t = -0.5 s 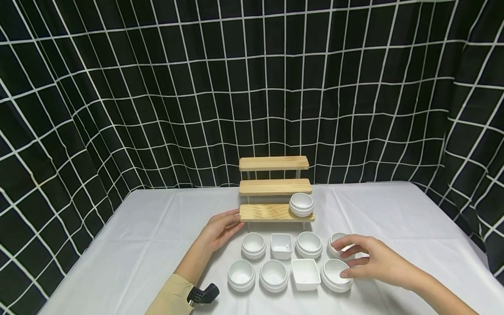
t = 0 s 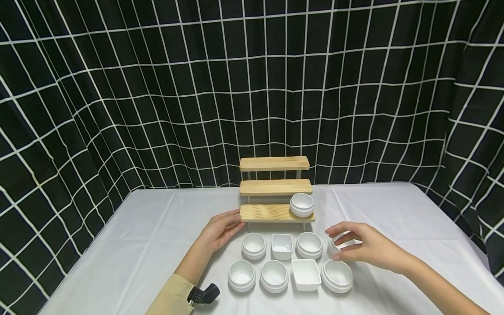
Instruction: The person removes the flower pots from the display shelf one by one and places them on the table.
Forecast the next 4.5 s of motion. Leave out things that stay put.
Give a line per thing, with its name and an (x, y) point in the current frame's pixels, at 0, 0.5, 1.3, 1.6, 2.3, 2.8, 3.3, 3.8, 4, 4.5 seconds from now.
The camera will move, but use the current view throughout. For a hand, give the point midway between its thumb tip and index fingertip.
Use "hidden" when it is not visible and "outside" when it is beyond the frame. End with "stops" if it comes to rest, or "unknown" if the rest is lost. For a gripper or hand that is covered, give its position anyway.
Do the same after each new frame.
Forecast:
round white ceramic flower pot: (302, 205) (302, 205) (302, 205) (302, 205) (302, 205) (303, 206) (310, 207) (321, 211) (327, 215) (343, 228)
right hand: (333, 237) (325, 221) (315, 198) (311, 197) (308, 200) (307, 201) (314, 200) (323, 205) (329, 209) (344, 219)

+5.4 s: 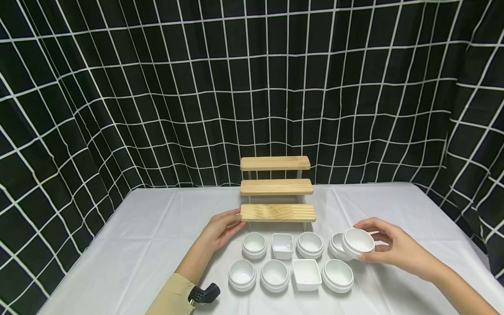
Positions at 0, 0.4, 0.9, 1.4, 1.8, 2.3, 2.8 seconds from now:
round white ceramic flower pot: (358, 243) (362, 249) (365, 256) (368, 268) (371, 272) stops
right hand: (358, 233) (361, 238) (364, 244) (367, 255) (371, 261) (372, 263) (374, 256)

